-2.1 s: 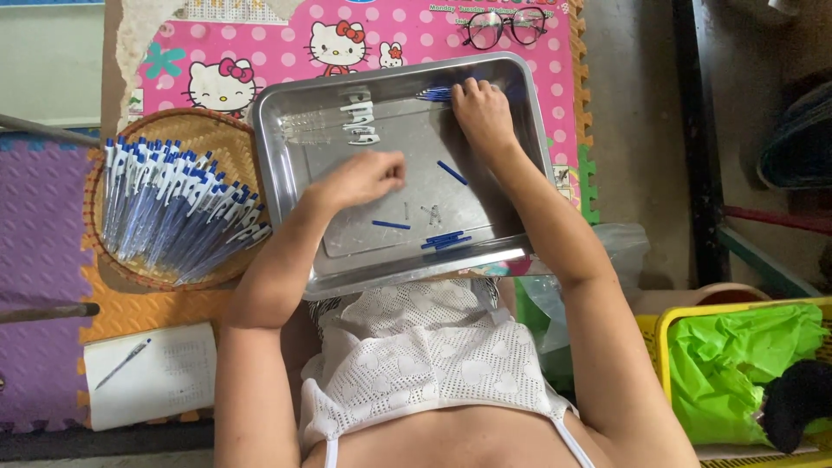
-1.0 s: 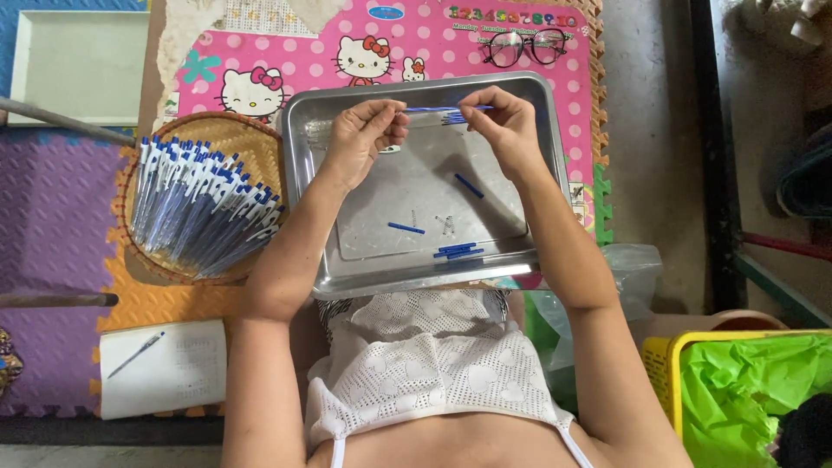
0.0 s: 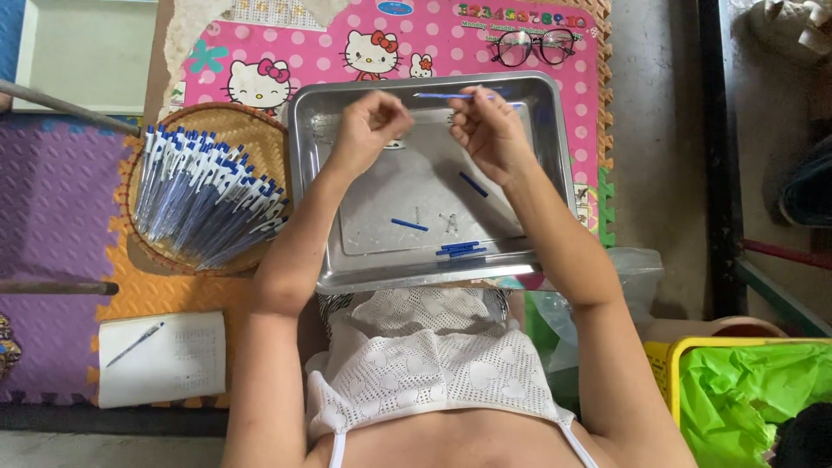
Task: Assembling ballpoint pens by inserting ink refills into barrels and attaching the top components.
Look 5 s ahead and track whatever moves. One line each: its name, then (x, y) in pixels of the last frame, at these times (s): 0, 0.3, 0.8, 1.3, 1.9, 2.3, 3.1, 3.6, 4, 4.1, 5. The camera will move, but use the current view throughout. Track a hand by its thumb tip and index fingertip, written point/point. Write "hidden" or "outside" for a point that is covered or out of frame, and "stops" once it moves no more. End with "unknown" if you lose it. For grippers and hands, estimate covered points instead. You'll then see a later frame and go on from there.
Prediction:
blue ink refill: (455, 96) (469, 89) (466, 93) (461, 95) (467, 112) hidden hidden hidden hidden hidden hidden
clear pen barrel with white clip: (363, 145) (363, 145) (371, 147) (392, 113) (408, 136) (420, 142) (394, 135) (400, 138) (403, 132) (400, 129) (449, 164)
blue pen plunger: (473, 185) (473, 185) (473, 185) (473, 185) (473, 185) (473, 185) (466, 148) (461, 122) (439, 143) (439, 137) (510, 119)
left hand: (411, 123)/(403, 115) (389, 152)/(392, 139) (390, 154)/(392, 146) (403, 110)/(415, 89) (414, 134)/(428, 123) (425, 143)/(432, 123) (403, 116)/(402, 76) (416, 128)/(424, 105) (426, 141)/(422, 131) (425, 140)/(420, 131) (464, 167)/(479, 152)
right hand: (480, 95)/(468, 90) (497, 86)/(484, 82) (494, 90)/(481, 87) (491, 86)/(474, 88) (473, 100)/(467, 98) (447, 118)/(445, 94) (468, 178)/(468, 168) (465, 134)/(450, 116) (442, 154)/(433, 139) (442, 150)/(437, 129) (519, 120)/(509, 85)

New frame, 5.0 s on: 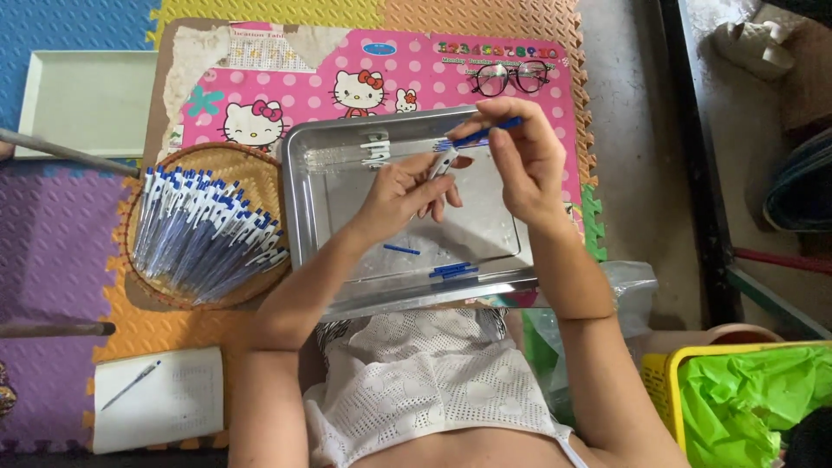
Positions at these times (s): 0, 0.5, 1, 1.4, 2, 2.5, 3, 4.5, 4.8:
clear pen barrel with white clip: (434, 175) (427, 183) (430, 187) (453, 191) (449, 205) (449, 200) (449, 201) (429, 147) (427, 144)
blue pen plunger: (486, 131) (469, 145) (460, 150) (482, 144) hidden hidden hidden (435, 109) (440, 110)
left hand: (448, 179)/(462, 164) (440, 186)/(449, 172) (444, 187)/(444, 207) (452, 226)/(476, 187) (447, 226)/(474, 213) (447, 223)/(472, 213) (450, 224)/(472, 215) (434, 176)/(445, 171) (431, 172)/(441, 173)
right hand: (494, 132)/(483, 101) (470, 147)/(465, 107) (458, 156)/(443, 145) (494, 138)/(467, 125) (494, 150)/(453, 154) (480, 144)/(485, 144) (479, 149)/(477, 147) (422, 151)/(415, 136) (424, 143)/(416, 121)

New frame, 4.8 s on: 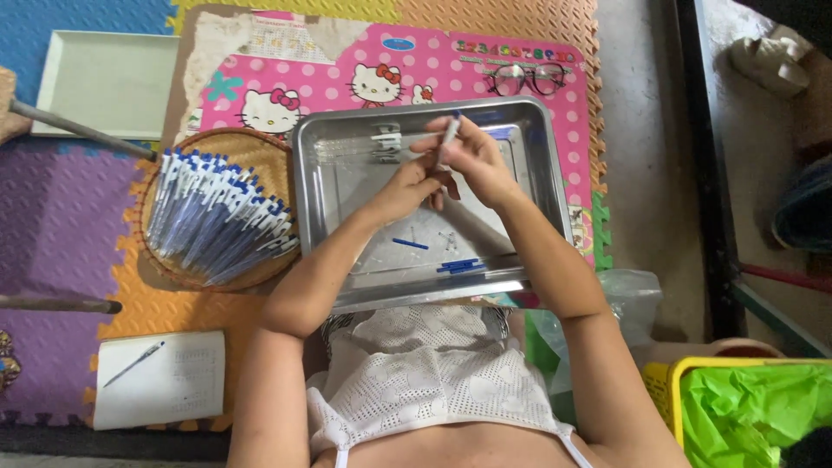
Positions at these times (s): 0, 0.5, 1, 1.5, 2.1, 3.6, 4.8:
clear pen barrel with white clip: (442, 149) (441, 153) (447, 139) (446, 132) (311, 174) hidden hidden
blue ink refill: hidden hidden hidden hidden hidden (477, 137) (486, 120)
left hand: (444, 177)/(454, 179) (443, 171)/(452, 170) (451, 170)/(455, 170) (451, 161)/(441, 172) (300, 189)/(300, 173) (421, 240)/(423, 229) (406, 137)/(414, 127)
right hand: (440, 148)/(433, 127) (461, 116)/(437, 144) (441, 130)/(440, 122) (443, 125)/(436, 107) (460, 119)/(447, 88) (488, 138)/(483, 134) (510, 110)/(500, 108)

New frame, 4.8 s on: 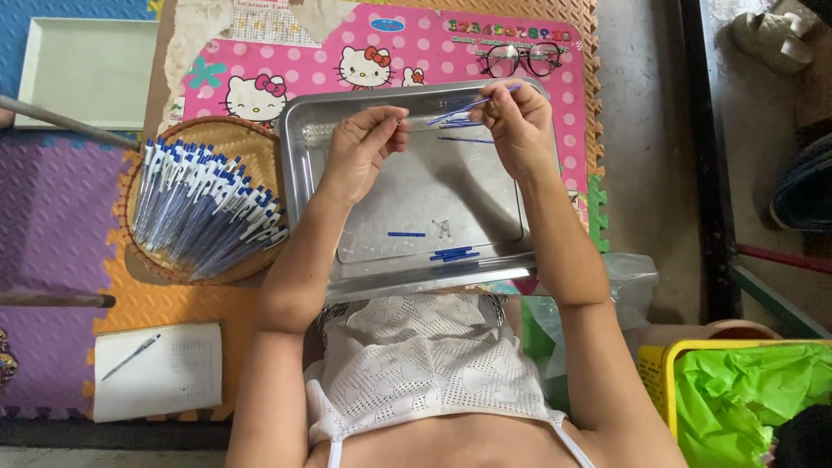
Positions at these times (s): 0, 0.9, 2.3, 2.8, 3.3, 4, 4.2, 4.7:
blue ink refill: (476, 104) (457, 109) (498, 75) (489, 77) (479, 85) (462, 106) (461, 114) (455, 102)
clear pen barrel with white clip: (349, 146) (349, 146) (349, 146) (351, 145) (368, 150) (386, 127) (405, 152) (410, 161)
left hand: (393, 125)/(401, 113) (400, 130)/(398, 112) (409, 253)/(409, 241) (383, 152)/(381, 134) (390, 155)/(385, 142) (406, 125)/(407, 110) (418, 141)/(430, 142) (423, 142)/(439, 129)
right hand: (501, 93)/(491, 90) (474, 105)/(468, 97) (514, 71)/(494, 64) (503, 74)/(484, 67) (490, 78)/(469, 76) (457, 103)/(441, 107) (459, 110)/(452, 116) (442, 111)/(465, 64)

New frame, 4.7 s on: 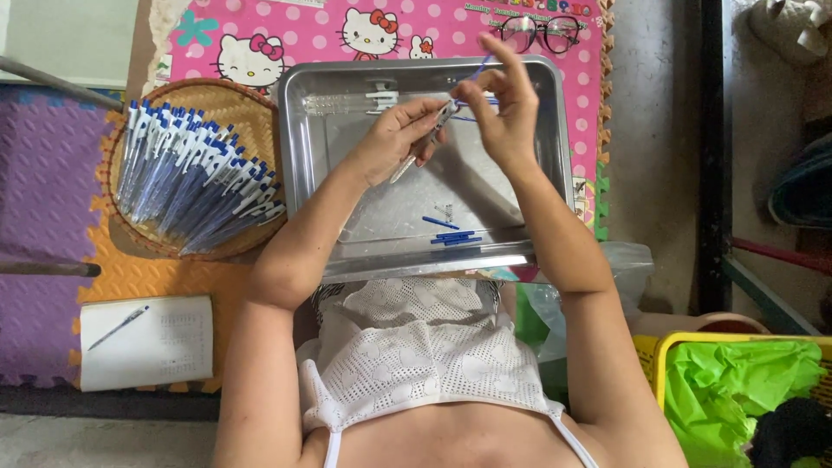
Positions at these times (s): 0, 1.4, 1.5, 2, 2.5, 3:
clear pen barrel with white clip: (422, 140) (389, 106) (390, 108) (411, 124) (421, 130) (425, 131)
blue pen plunger: (441, 222) (413, 218) (412, 218) (475, 119) (501, 101) (528, 73)
left hand: (434, 120)/(452, 106) (388, 80)/(404, 63) (389, 82)/(406, 65) (412, 101)/(422, 87) (421, 110)/(431, 99) (422, 123)/(435, 101)
right hand: (457, 87)/(487, 36) (429, 225)/(427, 228) (422, 221)/(421, 213) (466, 128)/(462, 69) (487, 90)/(486, 64) (499, 77)/(512, 49)

